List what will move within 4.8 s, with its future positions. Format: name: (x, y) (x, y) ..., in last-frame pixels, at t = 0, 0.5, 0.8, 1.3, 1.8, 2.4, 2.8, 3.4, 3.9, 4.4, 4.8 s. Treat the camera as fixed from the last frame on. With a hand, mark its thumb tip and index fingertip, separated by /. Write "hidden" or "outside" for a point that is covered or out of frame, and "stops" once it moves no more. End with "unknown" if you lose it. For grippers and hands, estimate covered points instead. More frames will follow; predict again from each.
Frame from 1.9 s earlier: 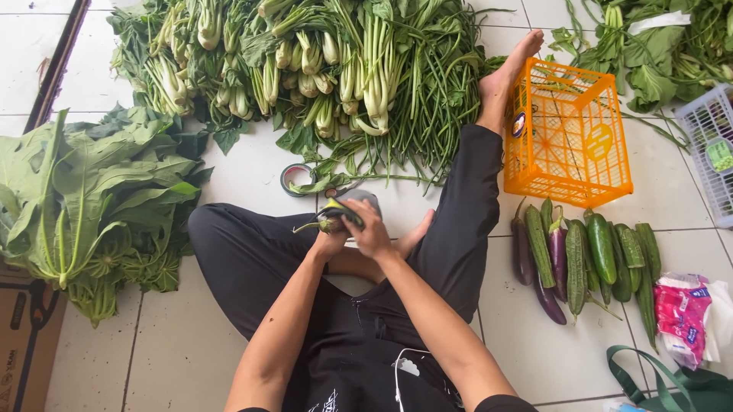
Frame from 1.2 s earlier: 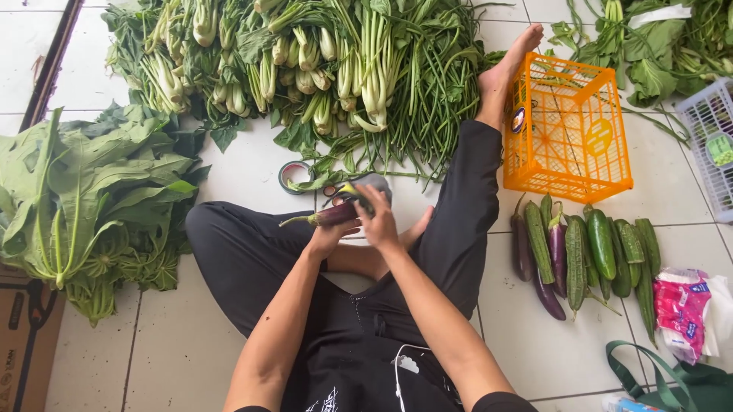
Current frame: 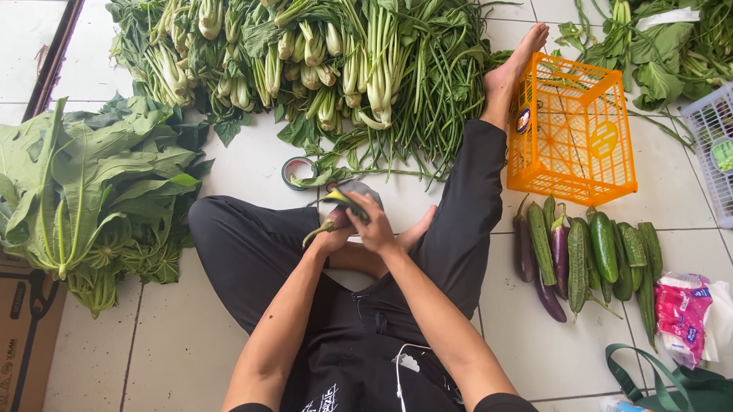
gray and yellow cloth: (354, 199) (352, 202) (366, 194) (378, 194) (382, 202) (372, 201) (378, 214) (383, 222) (383, 222) (378, 219) (382, 215)
left hand: (368, 222)/(362, 208) (367, 212)/(356, 210) (365, 213)/(358, 196) (373, 225)/(368, 199) (368, 224)/(368, 198) (355, 226)/(364, 199) (351, 229)/(365, 200) (353, 232)/(367, 204) (357, 231)/(367, 205) stops
right hand: (345, 211)/(344, 194) (341, 218)/(343, 198) (361, 202)/(364, 192) (381, 190)/(380, 206) (387, 187)/(385, 206) (381, 187)/(377, 204) (381, 190)/(379, 210) (380, 195)/(386, 217) (384, 193)/(388, 215) (377, 191)/(380, 213) (384, 190)/(386, 209)

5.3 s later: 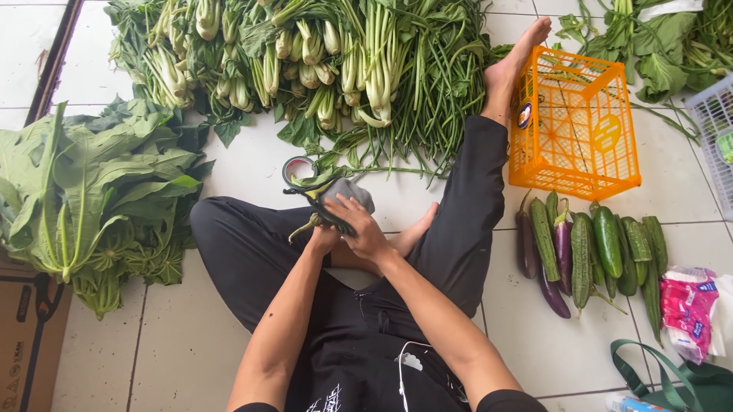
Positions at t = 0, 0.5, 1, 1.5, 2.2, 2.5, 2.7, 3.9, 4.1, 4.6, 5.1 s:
long purple eggplant: (322, 220) (336, 209) (340, 204) (334, 211) (325, 211) (324, 215) (324, 217) (337, 214) (342, 209) (335, 209) (321, 219)
gray and yellow cloth: (340, 200) (368, 190) (378, 188) (357, 194) (352, 191) (335, 207) (344, 198) (356, 196) (377, 190) (367, 187) (343, 201)
left hand: (358, 212)/(357, 210) (360, 213)/(356, 198) (361, 209)/(355, 189) (359, 219)/(352, 208) (356, 208)/(352, 196) (341, 225)/(341, 215) (350, 221)/(344, 206) (366, 218)/(354, 202) (364, 212)/(353, 191) (361, 210)/(353, 200) (357, 210)/(354, 206)
right hand: (332, 224)/(325, 204) (355, 204)/(355, 188) (378, 189)/(378, 210) (347, 208)/(344, 190) (340, 216)/(337, 195) (322, 243)/(318, 215) (335, 225)/(331, 201) (347, 208)/(348, 195) (375, 196)/(376, 198) (366, 197)/(368, 190) (330, 226)/(326, 205)

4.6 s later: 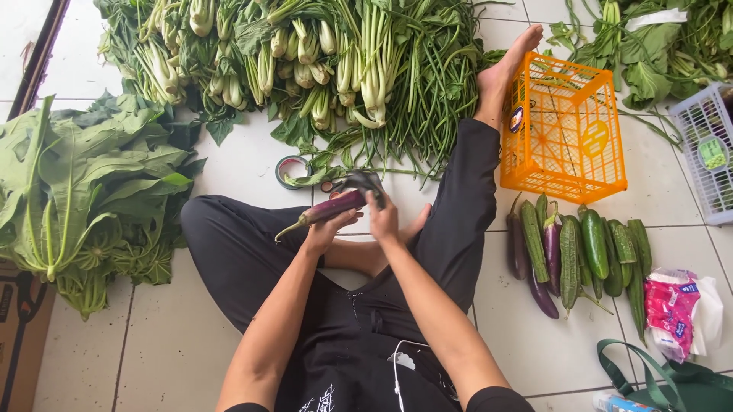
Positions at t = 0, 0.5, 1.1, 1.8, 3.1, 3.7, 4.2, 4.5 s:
long purple eggplant: (334, 207) (321, 217) (335, 212) (326, 214) (350, 206) (382, 191) (337, 216) (338, 207)
gray and yellow cloth: (366, 187) (344, 199) (355, 199) (352, 202) (359, 202) (373, 190) (357, 202) (363, 197)
left hand: (361, 209)/(353, 199) (356, 209)/(354, 205) (353, 219)/(345, 205) (356, 216)/(348, 204) (369, 221)/(362, 212) (353, 218)/(349, 208) (363, 219)/(360, 204) (365, 218)/(359, 205)
right hand: (366, 196)/(368, 190) (330, 224)/(327, 203) (341, 210)/(342, 191) (280, 321)/(269, 315) (350, 220)/(361, 200) (364, 196)/(373, 204) (349, 220)/(349, 193) (361, 209)/(359, 185)

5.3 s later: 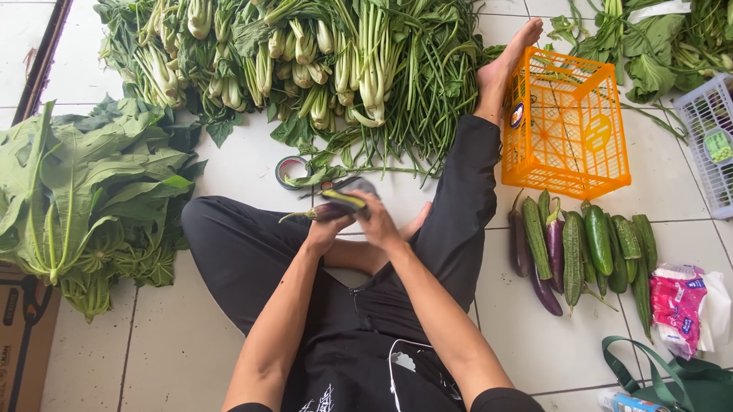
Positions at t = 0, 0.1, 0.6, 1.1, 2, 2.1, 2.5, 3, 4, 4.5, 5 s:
gray and yellow cloth: (352, 196) (363, 187) (364, 185) (383, 194) (364, 193) (376, 191) (357, 196) (358, 197) (352, 199) (359, 204) (359, 204)
right hand: (349, 214)/(343, 193) (360, 206)/(358, 184) (358, 200)/(360, 178) (375, 183)/(380, 196) (355, 204)/(354, 188) (362, 198)/(367, 184) (347, 208)/(343, 192) (355, 201)/(350, 192) (340, 219)/(340, 189) (361, 223)/(347, 194) (362, 218)/(352, 203)

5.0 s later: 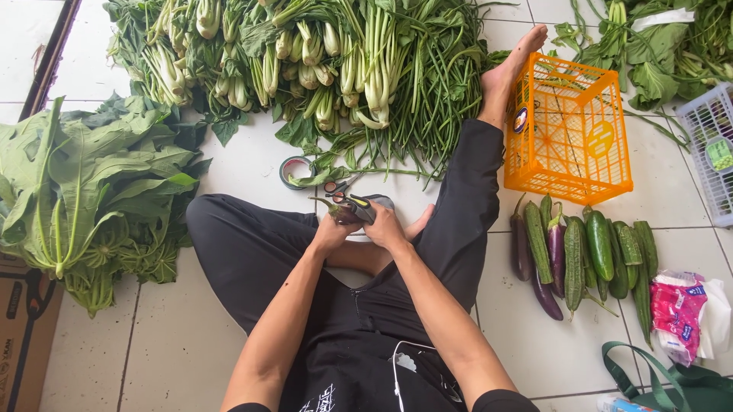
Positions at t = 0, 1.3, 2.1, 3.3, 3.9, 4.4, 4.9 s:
long purple eggplant: (346, 214) (328, 213) (338, 210) (332, 214) (325, 216) (334, 216) (336, 210)
gray and yellow cloth: (365, 207) (346, 208) (363, 199) (353, 207) (343, 210) (356, 206) (361, 201)
left hand: (365, 227)/(362, 218) (357, 219)/(348, 207) (360, 217)/(353, 208) (356, 216)/(347, 208) (361, 220)/(353, 208) (358, 220)/(350, 206) (357, 219)/(347, 204)
right hand: (368, 220)/(359, 206) (338, 225)/(339, 203) (354, 211)/(361, 201) (344, 224)/(351, 199) (331, 230)/(337, 203) (345, 218)/(354, 201) (350, 210)/(358, 197)

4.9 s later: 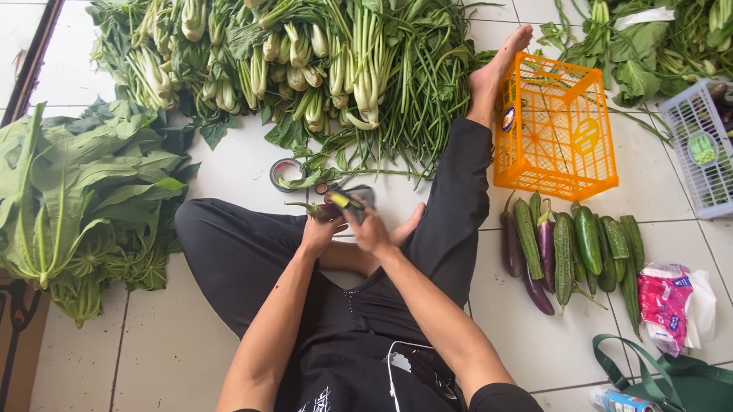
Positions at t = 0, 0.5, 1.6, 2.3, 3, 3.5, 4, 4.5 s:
gray and yellow cloth: (353, 201) (352, 202) (345, 206) (344, 201) (352, 201) (363, 193) (369, 191) (370, 188)
right hand: (342, 211)/(349, 198) (343, 213)/(353, 196) (331, 217)/(341, 219) (339, 219)/(341, 196) (340, 218)/(349, 194) (352, 206)/(366, 191) (351, 206)/(357, 183) (359, 203)/(364, 185)

